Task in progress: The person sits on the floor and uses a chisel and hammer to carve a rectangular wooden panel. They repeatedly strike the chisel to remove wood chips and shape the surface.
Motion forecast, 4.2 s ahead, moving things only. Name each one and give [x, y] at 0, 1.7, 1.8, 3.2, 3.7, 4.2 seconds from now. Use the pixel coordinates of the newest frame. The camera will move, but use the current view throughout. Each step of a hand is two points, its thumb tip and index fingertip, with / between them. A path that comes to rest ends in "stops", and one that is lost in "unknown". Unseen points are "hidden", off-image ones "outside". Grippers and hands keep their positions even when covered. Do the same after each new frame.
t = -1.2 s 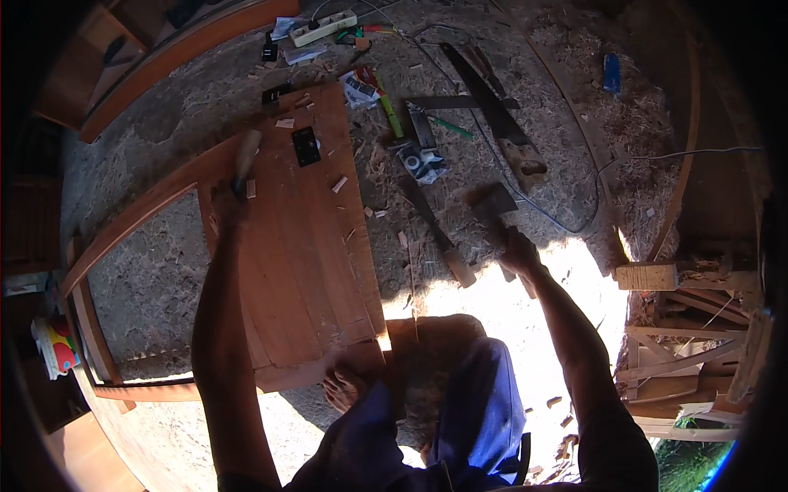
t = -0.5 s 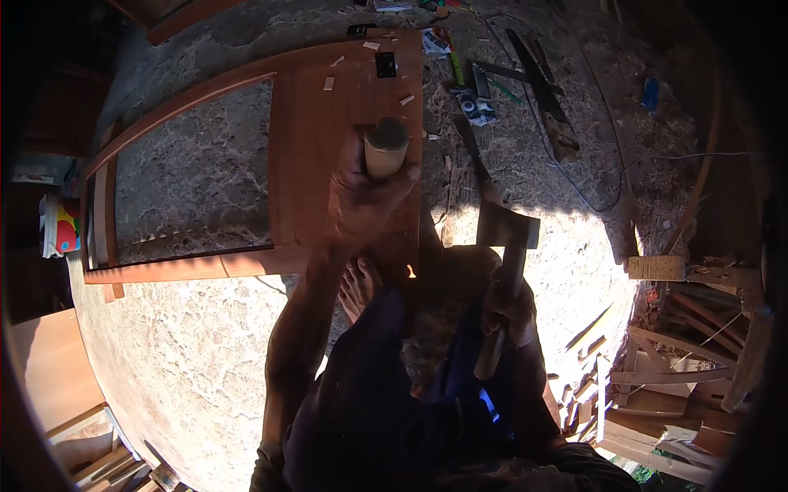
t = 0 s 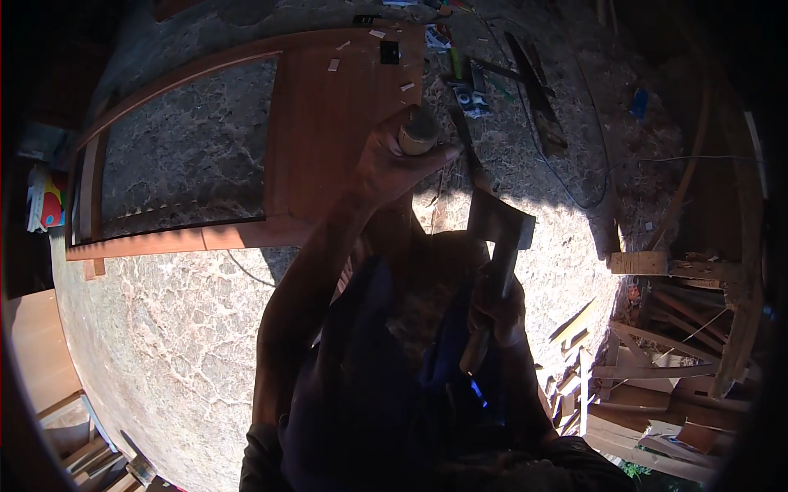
chisel with wooden handle: [415, 133] [414, 138] [414, 138] [411, 142] [408, 181] [393, 131]
hatchet-style hammer: [500, 256] [495, 252] [495, 252] [537, 134] [451, 172] [490, 197]
left hand: [449, 157]/[437, 137] [443, 150]/[431, 145] [443, 150]/[431, 145] [440, 157]/[430, 146] [441, 170]/[428, 145] [424, 135]/[415, 133]
right hand: [477, 296]/[480, 268] [474, 294]/[475, 266] [473, 293]/[475, 266] [520, 183]/[549, 119] [474, 213]/[473, 180] [477, 230]/[486, 198]

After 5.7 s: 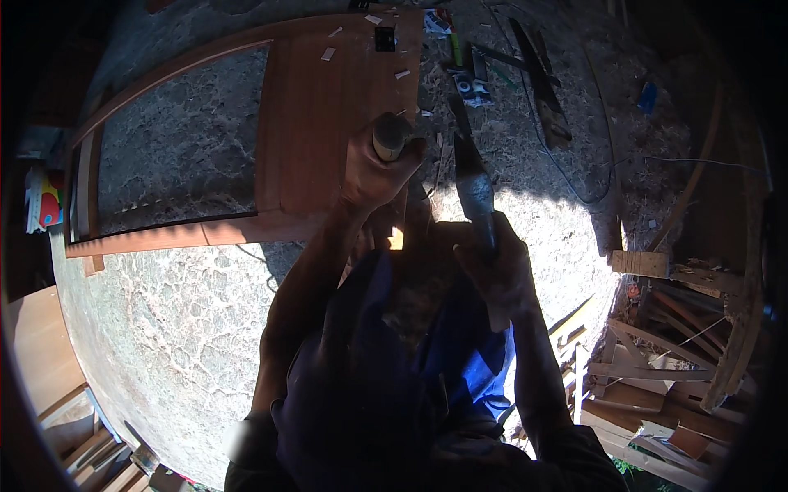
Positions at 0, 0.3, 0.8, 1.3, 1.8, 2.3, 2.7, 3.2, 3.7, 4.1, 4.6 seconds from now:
chisel with wooden handle: [388, 139] [386, 151] [386, 145] [385, 137] [505, 177] [497, 173] [493, 175] [492, 174] [491, 175] [489, 183] [484, 184]
hatchet-style hammer: [479, 209] [523, 153] [421, 152] [488, 219] [495, 245] [504, 241] [504, 241] [573, 229] [579, 222] [552, 210] [549, 213]
left hand: [420, 146]/[410, 145] [420, 157]/[409, 155] [406, 181]/[402, 165] [436, 139]/[421, 121] [506, 199]/[509, 186] [501, 195]/[499, 190] [496, 198]/[493, 192] [493, 196]/[486, 189] [493, 196]/[491, 188] [488, 204]/[487, 188] [488, 204]/[484, 186]
right hand: [461, 248]/[473, 215] [493, 201]/[518, 141] [460, 217]/[462, 166] [472, 244]/[484, 212] [482, 251]/[484, 233] [487, 246]/[490, 232] [487, 245]/[491, 231] [551, 229]/[559, 219] [557, 220]/[566, 209] [541, 222]/[548, 210] [535, 226]/[543, 211]

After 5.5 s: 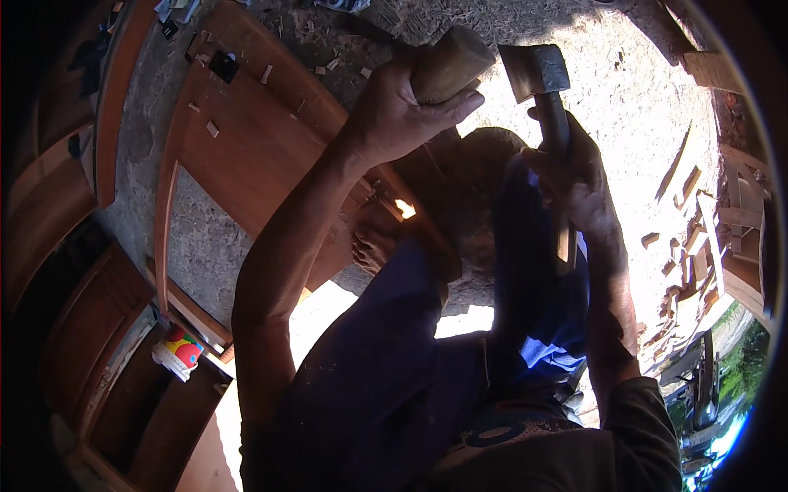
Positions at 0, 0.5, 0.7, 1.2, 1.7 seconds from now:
chisel with wooden handle: [443, 71] [322, 199] [366, 89] [428, 81] [425, 82]
hatchet-style hammer: [550, 117] [550, 127] [545, 127] [532, 132] [502, 99]
left hand: [481, 105]/[470, 75] [365, 193]/[362, 173] [405, 116]/[395, 108] [457, 106]/[445, 104] [456, 99]/[444, 90]
right hand: [529, 150]/[530, 118] [526, 163]/[530, 136] [519, 166]/[525, 139] [507, 173]/[512, 142] [523, 126]/[530, 82]

